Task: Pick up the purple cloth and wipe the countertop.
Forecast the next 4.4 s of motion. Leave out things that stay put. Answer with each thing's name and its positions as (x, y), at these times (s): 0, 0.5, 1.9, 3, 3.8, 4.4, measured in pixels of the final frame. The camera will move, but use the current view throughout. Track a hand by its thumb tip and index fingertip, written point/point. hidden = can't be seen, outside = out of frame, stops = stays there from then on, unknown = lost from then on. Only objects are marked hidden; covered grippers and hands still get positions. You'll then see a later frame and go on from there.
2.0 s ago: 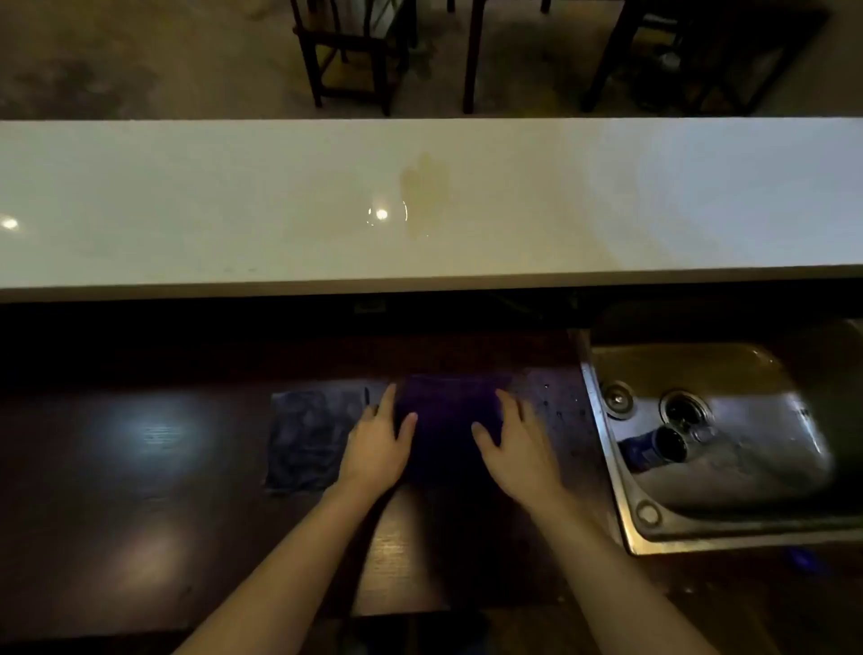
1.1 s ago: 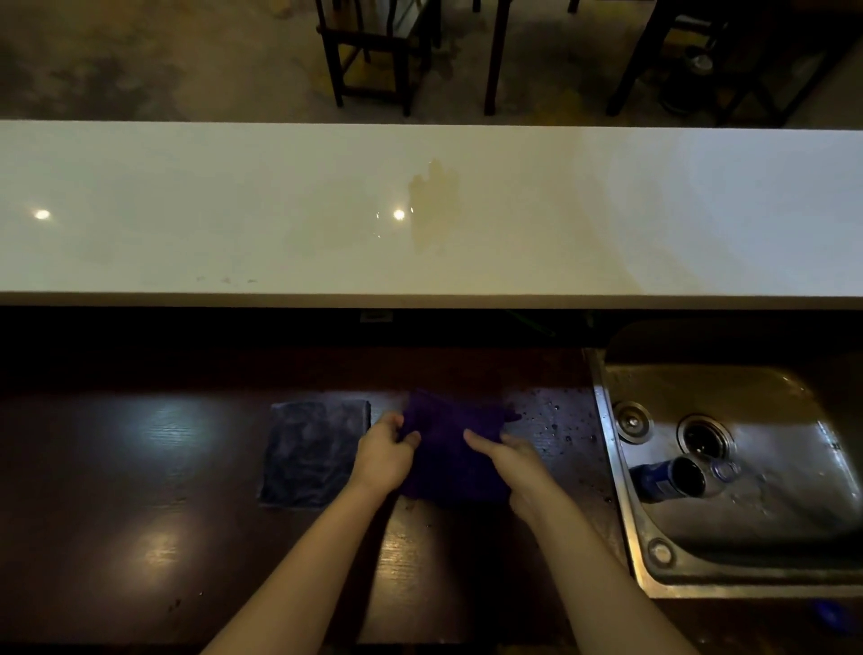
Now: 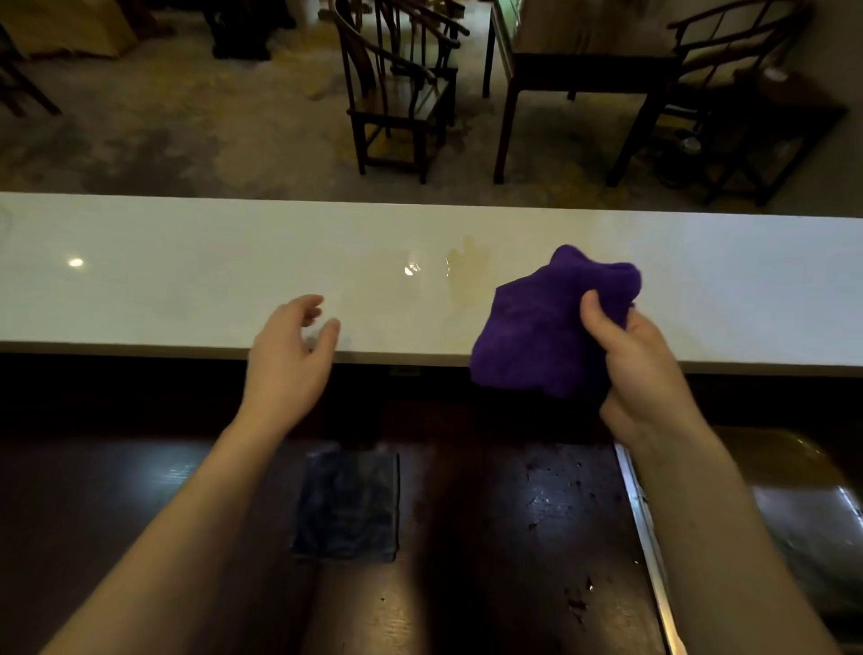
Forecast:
purple cloth: (550, 328) (579, 252) (379, 294) (504, 248) (332, 273) (404, 313)
left hand: (331, 325)/(321, 303) (295, 339)/(280, 319) (296, 343)/(281, 317) (306, 344)/(283, 316) (309, 342)/(264, 313) (308, 345)/(276, 318)
right hand: (584, 291)/(565, 283) (562, 276)/(560, 277) (359, 332)/(346, 291) (460, 253)/(472, 237) (302, 303)/(301, 281) (401, 349)/(384, 313)

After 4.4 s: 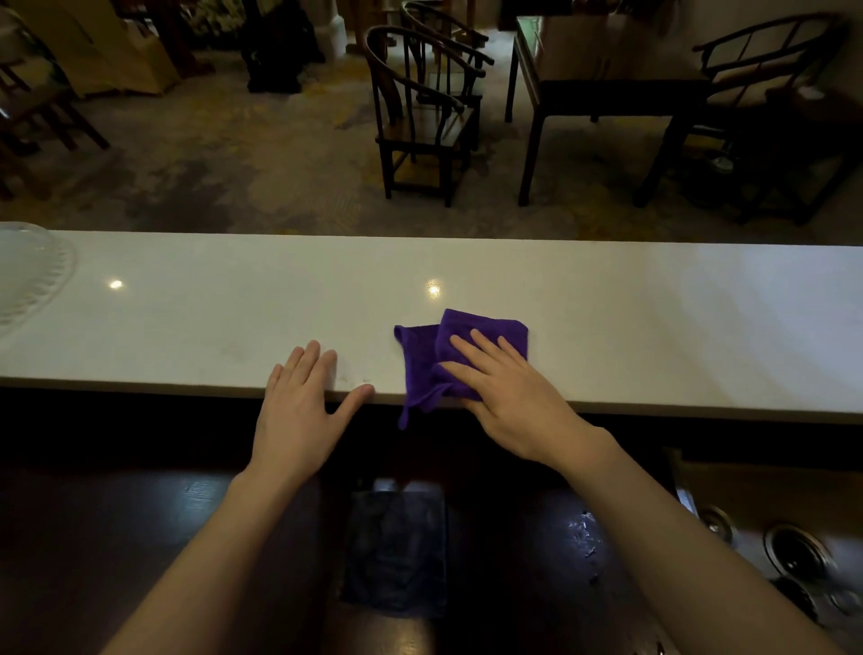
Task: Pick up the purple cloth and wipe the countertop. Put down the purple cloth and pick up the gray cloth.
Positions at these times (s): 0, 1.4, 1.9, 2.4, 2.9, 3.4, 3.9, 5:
purple cloth: (462, 355) (439, 276) (375, 328) (399, 356) (484, 468) outside (598, 634) (545, 600)
left hand: (365, 389)/(330, 359) (364, 386)/(327, 351) (363, 384)/(338, 355) (366, 331)/(337, 312) (403, 348)/(409, 351) (489, 478)/(491, 464) (498, 549)/(490, 519) (367, 534)/(354, 542)
right hand: (460, 394)/(441, 354) (410, 295)/(416, 275) (358, 349)/(354, 332) (414, 292)/(389, 303) (507, 339)/(484, 356) (588, 489)/(571, 491) (578, 547)/(574, 532) (413, 528)/(439, 521)

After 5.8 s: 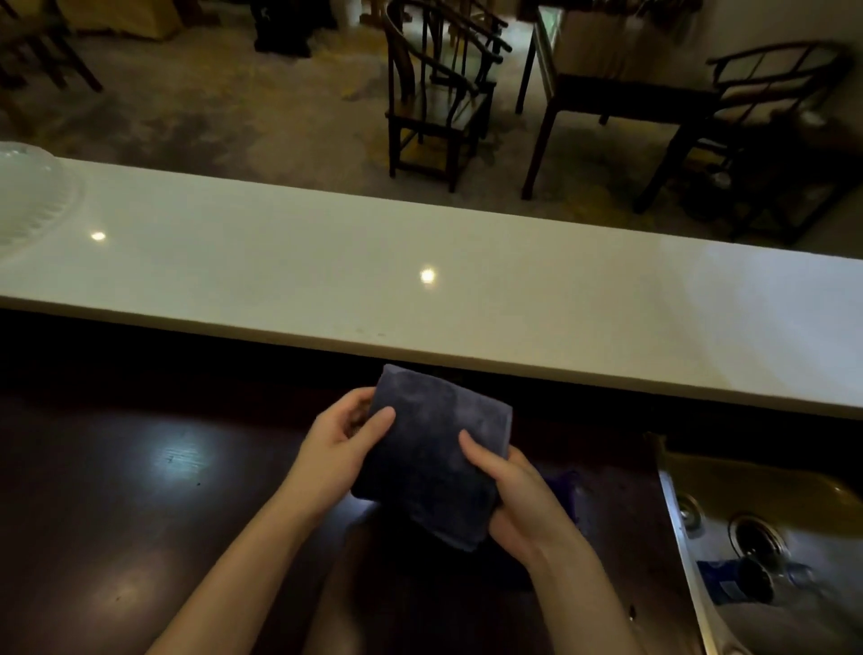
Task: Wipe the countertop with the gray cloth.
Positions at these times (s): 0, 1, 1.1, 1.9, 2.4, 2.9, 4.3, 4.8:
gray cloth: (431, 454) (639, 335) (634, 336) (415, 315) (430, 285) (591, 276) (411, 304) (541, 290)
left hand: (392, 413)/(400, 398) (354, 357)/(341, 329) (353, 357)/(340, 329) (347, 365)/(339, 327) (347, 362)/(340, 327) (345, 364)/(342, 327) (336, 382)/(339, 324) (339, 376)/(345, 324)
right hand: (454, 430)/(436, 421) (608, 359)/(614, 326) (596, 363)/(615, 316) (378, 344)/(378, 293) (424, 312)/(399, 273) (585, 303)/(568, 261) (400, 345)/(370, 304) (542, 325)/(521, 279)

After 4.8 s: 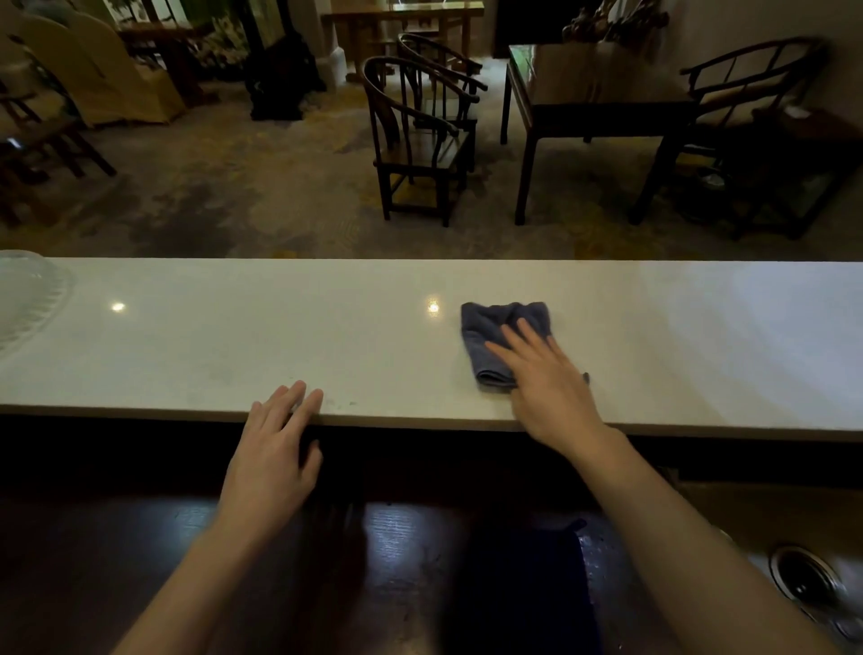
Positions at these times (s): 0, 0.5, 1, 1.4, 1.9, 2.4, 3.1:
gray cloth: (507, 343) (523, 307) (373, 318) (363, 363) (364, 355) (401, 375) (373, 564)
left hand: (312, 453)/(315, 397) (315, 450)/(314, 400) (313, 454)/(314, 396) (310, 459)/(310, 399) (359, 423)/(320, 381) (346, 349)/(374, 342) (339, 537)/(344, 538)
right hand: (517, 375)/(490, 329) (493, 321)/(494, 286) (346, 346)/(340, 310) (355, 403)/(323, 362) (381, 364)/(364, 355) (440, 307)/(402, 323) (413, 547)/(413, 544)

